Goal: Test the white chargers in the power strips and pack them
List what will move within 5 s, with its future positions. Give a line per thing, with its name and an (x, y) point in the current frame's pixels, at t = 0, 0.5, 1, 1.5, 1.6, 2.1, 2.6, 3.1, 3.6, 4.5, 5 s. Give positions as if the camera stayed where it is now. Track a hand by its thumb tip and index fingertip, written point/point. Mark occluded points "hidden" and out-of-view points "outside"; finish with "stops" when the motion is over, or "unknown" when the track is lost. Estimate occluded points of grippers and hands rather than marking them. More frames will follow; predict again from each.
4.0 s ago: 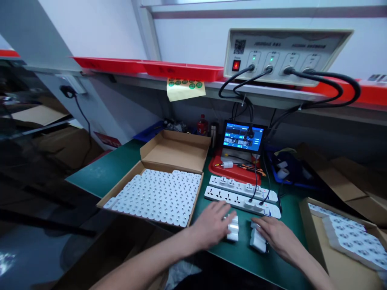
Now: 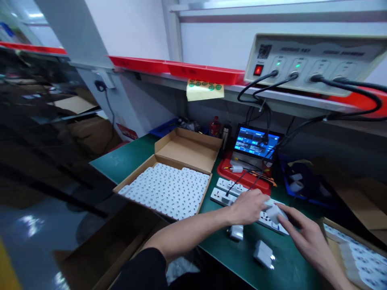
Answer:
black test cable: (232, 187) (232, 187) (232, 187) (232, 187) (232, 187) (232, 187) (232, 187) (232, 187) (235, 185) (265, 196) (268, 199)
black test cable: (245, 192) (244, 191) (244, 191) (232, 188) (230, 188) (246, 192) (246, 192) (246, 192) (246, 192) (279, 207) (278, 208)
white charger: (266, 205) (190, 170) hidden hidden hidden hidden hidden hidden hidden hidden hidden
white charger: (274, 213) (209, 183) (177, 163) hidden hidden hidden hidden hidden hidden hidden hidden
white charger: (236, 235) (236, 235) (236, 235) (236, 235) (236, 235) (247, 224) (258, 213) (259, 213) hidden hidden hidden
white charger: (265, 251) (265, 251) (265, 251) (265, 251) (265, 251) (267, 249) (269, 216) (269, 217) (270, 219) (272, 221) hidden
left hand: (264, 208)/(270, 205) (192, 164)/(193, 162) (154, 162)/(157, 163) (183, 178)/(186, 175) (203, 200)/(205, 195) (235, 250)/(237, 249) (252, 212)/(255, 211) (254, 215)/(257, 214) (233, 194)/(232, 191) (260, 209)/(261, 212) (262, 213)/(259, 212)
right hand: (280, 218)/(277, 208) (206, 181)/(206, 175) (179, 162)/(178, 160) (203, 174)/(202, 174) (227, 190)/(225, 192) (267, 247)/(265, 247) (272, 220)/(266, 211) (273, 221)/(265, 214) (253, 208)/(250, 203) (272, 216)/(272, 219) (272, 215)/(274, 221)

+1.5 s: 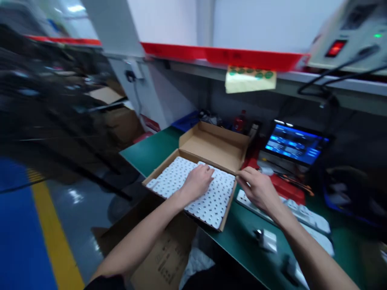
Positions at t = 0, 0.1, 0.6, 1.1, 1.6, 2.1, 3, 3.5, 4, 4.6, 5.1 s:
black test cable: (275, 196) (275, 196) (275, 196) (275, 196) (275, 196) (276, 197) (315, 215) (318, 219) stops
black test cable: (268, 198) (265, 197) (282, 203) (282, 203) (282, 203) (282, 203) (328, 227) stops
white charger: (258, 209) (258, 209) (258, 209) (258, 209) (258, 209) (258, 209) (258, 209) (258, 209) (259, 206) (245, 173) (190, 153)
white charger: (259, 210) (259, 210) (259, 210) (259, 210) (259, 210) (259, 210) hidden hidden (265, 208) (267, 190) (198, 160)
white charger: (269, 246) (269, 246) (283, 238) (298, 229) (300, 230) hidden hidden hidden (322, 242) stops
white charger: (305, 275) (305, 275) (310, 274) (315, 236) (314, 237) (319, 241) (332, 249) stops
left hand: (211, 179)/(213, 176) (234, 207)/(236, 201) (270, 268)/(272, 267) (290, 228)/(293, 226) (291, 231)/(294, 230) (268, 205)/(268, 201) (301, 226)/(301, 229) (302, 230)/(297, 228) (255, 207)/(257, 201) (244, 169)/(245, 166) (189, 154)/(192, 152)
right hand: (238, 179)/(234, 178) (267, 202)/(262, 203) (309, 272)/(304, 269) (316, 240)/(306, 227) (316, 242)/(304, 230) (293, 224)/(287, 216) (319, 237)/(316, 240) (320, 237)/(318, 242) (278, 219)/(273, 208) (265, 188)/(262, 184) (201, 159)/(197, 156)

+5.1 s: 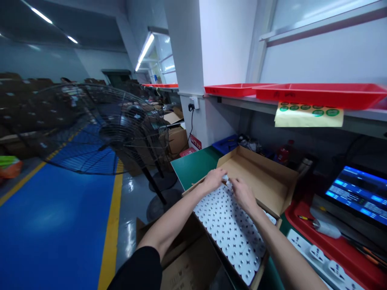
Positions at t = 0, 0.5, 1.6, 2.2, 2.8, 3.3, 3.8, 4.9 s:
black test cable: outside outside outside outside outside (337, 269) (335, 270) (339, 276)
white charger: outside outside outside outside outside hidden hidden (289, 227)
left hand: (223, 178)/(226, 176) (225, 185)/(228, 184) (305, 274)/(310, 270) outside/(321, 287) outside (316, 274)/(316, 281) (316, 278)/(311, 277) (284, 213)/(285, 208)
right hand: (235, 187)/(231, 182) (268, 209)/(265, 207) outside outside outside outside outside unknown

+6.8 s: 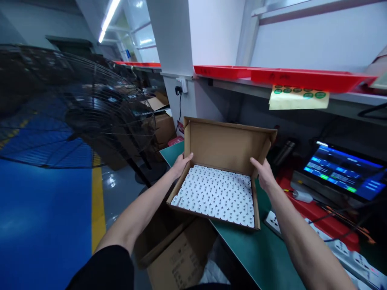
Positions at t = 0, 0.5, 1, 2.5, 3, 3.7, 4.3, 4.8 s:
cardboard box with hinged lid: (218, 181) (216, 187) (216, 199) (233, 213) (232, 213) (246, 211) (259, 209) (222, 197)
right hand: (250, 159)/(253, 153) (258, 175)/(257, 170) (259, 223)/(259, 206) (263, 253)/(263, 236) (248, 246)/(246, 239) unknown

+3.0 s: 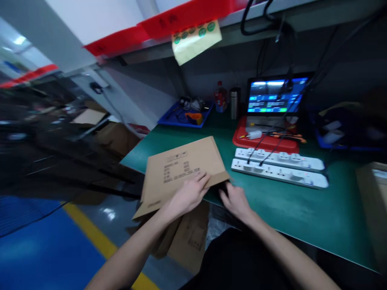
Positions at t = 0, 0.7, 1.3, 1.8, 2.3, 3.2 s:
cardboard box with hinged lid: (181, 175) (188, 167) (194, 160) (183, 168) (175, 174) (117, 217)

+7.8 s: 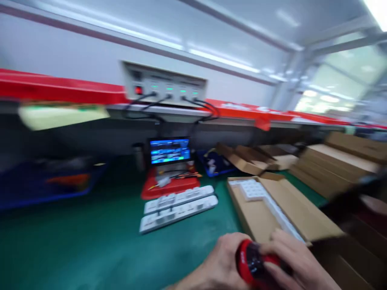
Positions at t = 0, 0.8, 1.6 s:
red-labelled drink bottle: (254, 263) (282, 281) (272, 265)
left hand: outside/(253, 261) outside/(276, 262) (273, 284)/(273, 255)
right hand: (268, 260)/(264, 254) (295, 280)/(305, 280) (299, 272)/(288, 264)

